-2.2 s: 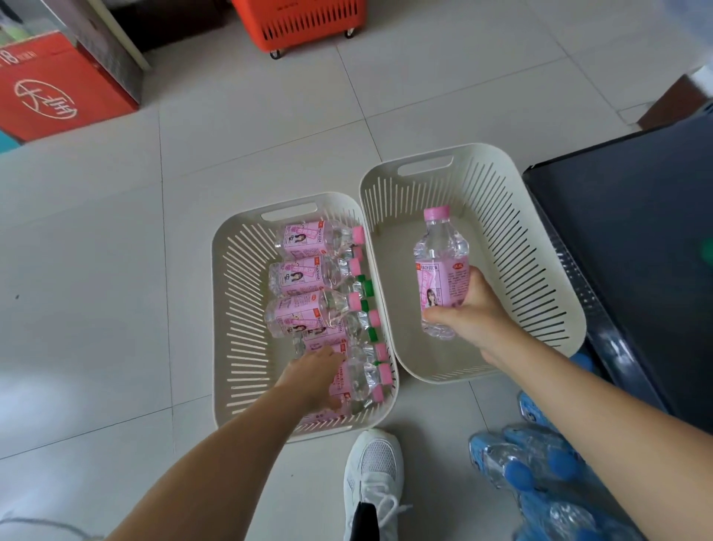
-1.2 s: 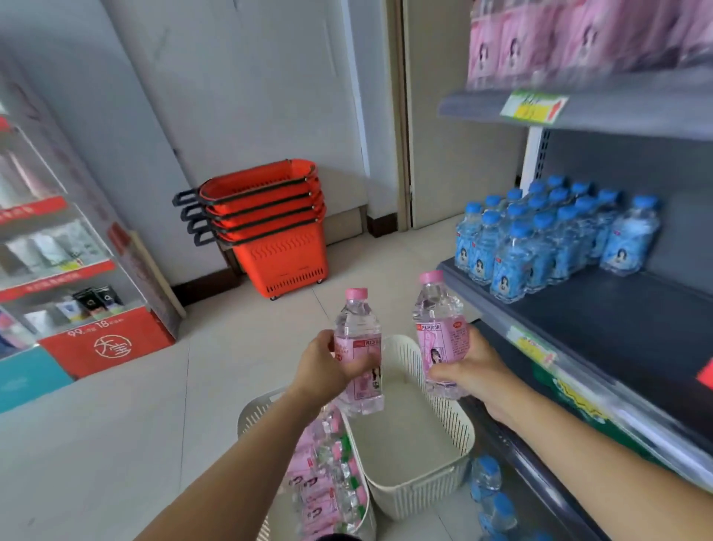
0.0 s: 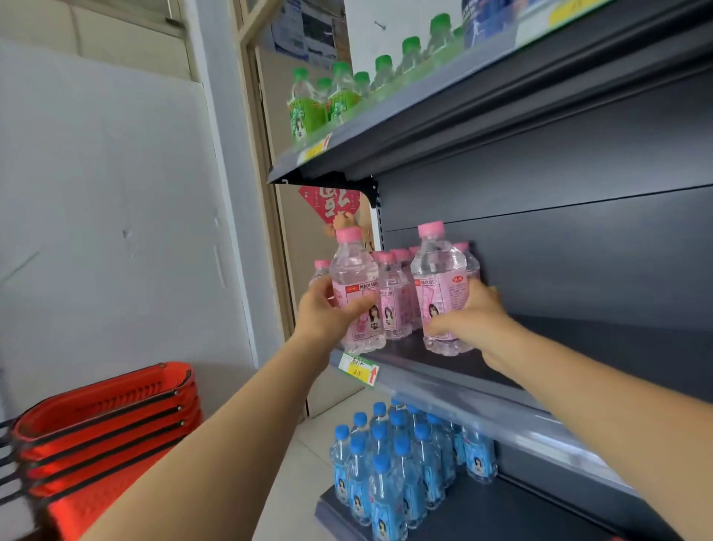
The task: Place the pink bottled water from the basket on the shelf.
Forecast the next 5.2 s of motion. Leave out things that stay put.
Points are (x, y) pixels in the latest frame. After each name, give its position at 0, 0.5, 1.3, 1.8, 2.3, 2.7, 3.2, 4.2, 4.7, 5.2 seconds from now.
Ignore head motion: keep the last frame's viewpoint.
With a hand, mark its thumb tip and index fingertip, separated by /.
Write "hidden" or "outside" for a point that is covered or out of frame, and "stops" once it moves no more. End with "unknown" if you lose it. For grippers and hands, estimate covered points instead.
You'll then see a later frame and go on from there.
pink-label water bottle: (441, 290) (442, 296) (450, 294) (460, 284) (454, 283) (451, 285) (444, 287) stops
pink-label water bottle: (356, 291) (382, 308) (367, 301) (371, 295) (370, 296) (367, 299) stops
left hand: (376, 297)/(358, 284) (387, 312)/(377, 298) (376, 326)/(349, 294) (376, 328)/(350, 299) (378, 327)/(352, 298) (380, 325)/(347, 297) outside outside outside outside
right hand: (426, 334)/(440, 297) (426, 329)/(439, 304) (433, 320)/(453, 298) (447, 312)/(457, 298) (446, 308)/(462, 303) (436, 305)/(460, 290) (302, 524)/(298, 455) outside outside outside

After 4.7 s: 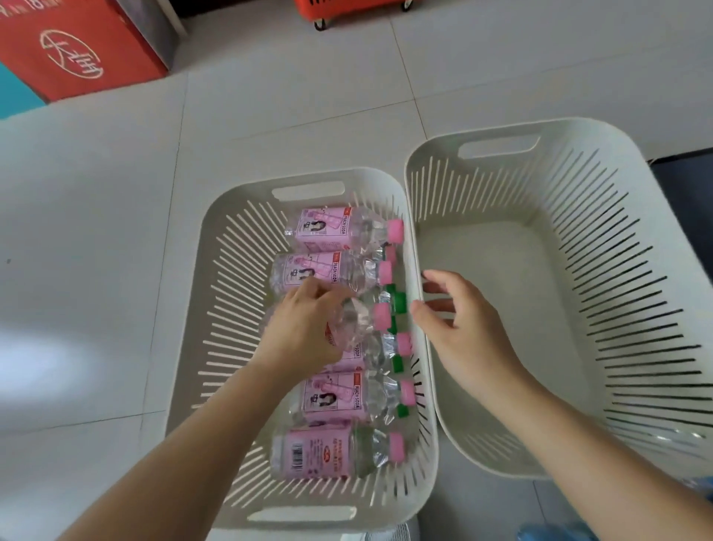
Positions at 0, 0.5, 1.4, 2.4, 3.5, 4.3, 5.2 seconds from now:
pink-label water bottle: (338, 320) (388, 271) (456, 264) hidden hidden hidden hidden
pink-label water bottle: (325, 271) (325, 271) (332, 287) hidden hidden hidden hidden
left hand: (343, 340)/(354, 283) (420, 257)/(394, 230) (336, 314)/(308, 268) unknown
right hand: (409, 298)/(414, 266) (349, 317)/(384, 242) (431, 290)/(422, 253) unknown

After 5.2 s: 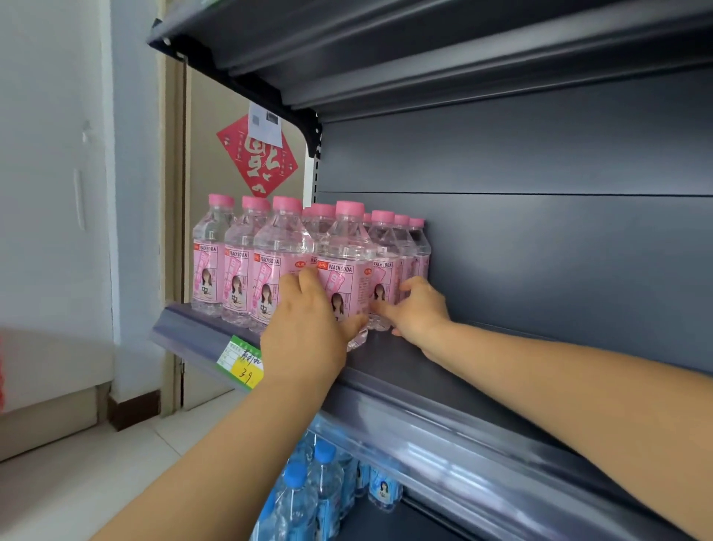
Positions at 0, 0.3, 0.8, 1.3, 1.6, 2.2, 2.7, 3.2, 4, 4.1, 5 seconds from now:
left hand: (367, 310)/(315, 265) (375, 307)/(325, 272) (376, 308)/(334, 269) (365, 305)/(317, 282) (268, 378)/(225, 350) unknown
right hand: (361, 301)/(395, 288) (364, 301)/(395, 292) (377, 330)/(392, 299) (386, 320)/(388, 304) (372, 299)/(370, 262) outside outside outside unknown

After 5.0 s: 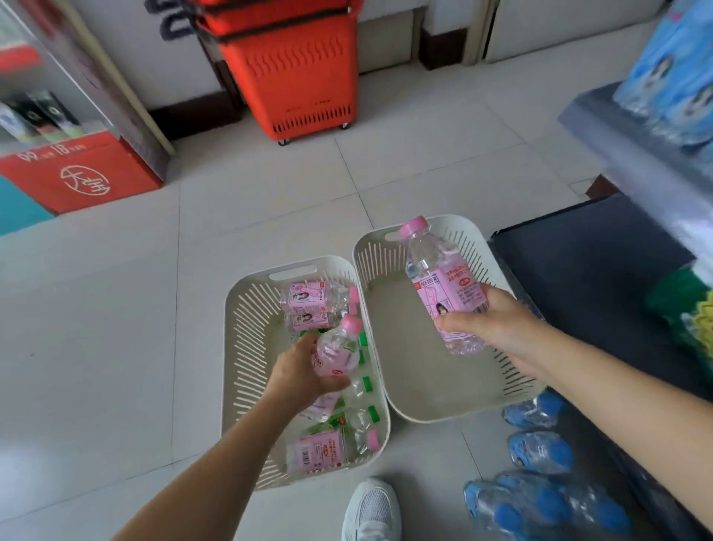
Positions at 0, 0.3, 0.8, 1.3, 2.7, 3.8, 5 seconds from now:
pink-label water bottle: (446, 287) (560, 264) hidden hidden hidden hidden hidden
pink-label water bottle: (333, 363) (386, 304) hidden hidden hidden hidden hidden
left hand: (351, 382)/(324, 335) (422, 321)/(373, 282) unknown
right hand: (431, 325)/(433, 296) (528, 318)/(528, 287) unknown

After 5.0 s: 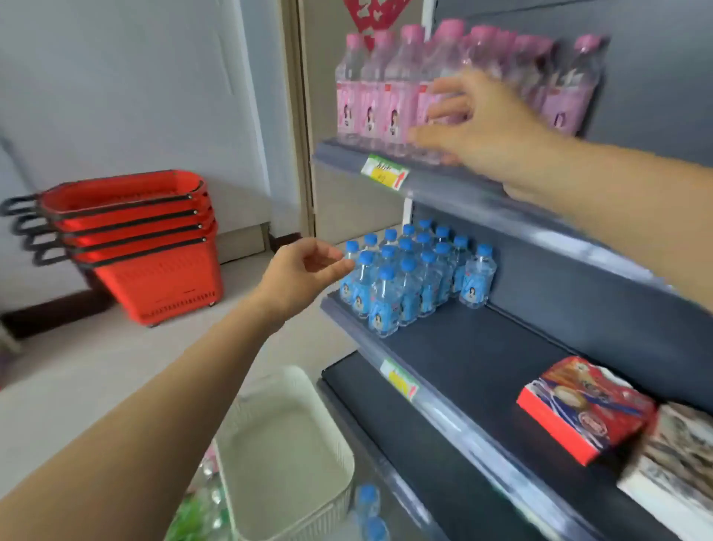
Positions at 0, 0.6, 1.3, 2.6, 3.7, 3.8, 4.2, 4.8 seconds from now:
pink-label water bottle: hidden (159, 458) (183, 467) (139, 388) (443, 48) (480, 31) (521, 88) (516, 107)
pink-label water bottle: hidden (178, 479) (178, 479) (171, 431) (570, 55) (592, 59) (571, 108) (568, 101)
left hand: (353, 264)/(342, 263) (145, 479)/(138, 469) (176, 478)/(178, 451) (161, 398)/(135, 386) (499, 55)/(456, 25) (537, 35)/(487, 7) (559, 89)/(508, 79) (542, 134)/(498, 113)
right hand: (402, 134)/(425, 91) (185, 430)/(201, 394) (178, 513)/(194, 493) (181, 404)/(197, 398) outside outside (577, 32)/(593, 41) (549, 132)/(566, 120)

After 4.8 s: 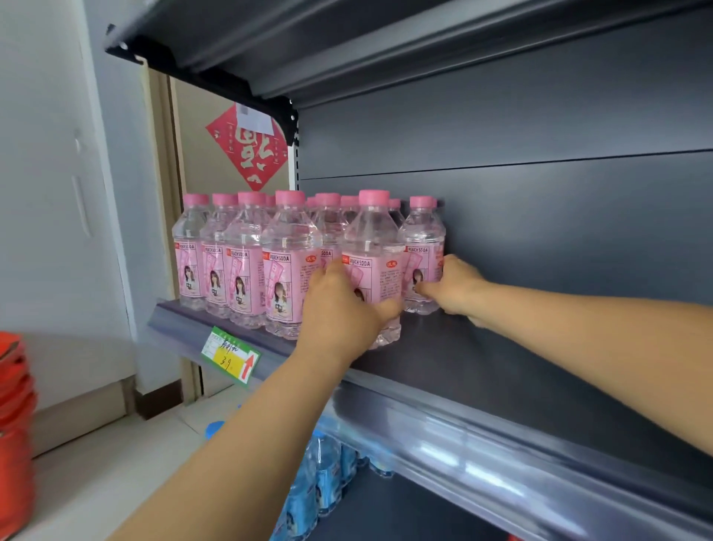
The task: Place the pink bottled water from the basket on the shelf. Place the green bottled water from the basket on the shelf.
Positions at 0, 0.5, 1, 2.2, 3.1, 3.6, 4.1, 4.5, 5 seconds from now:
pink-label water bottle: (372, 269) (376, 266) (390, 258) hidden hidden hidden hidden hidden hidden
pink-label water bottle: (421, 255) (415, 246) (414, 236) hidden hidden hidden hidden hidden hidden
left hand: (402, 302)/(355, 276) (416, 298)/(357, 254) (372, 316)/(379, 285) outside unknown
right hand: (412, 285)/(425, 271) (399, 282)/(416, 267) (363, 290)/(406, 263) outside outside outside outside outside outside

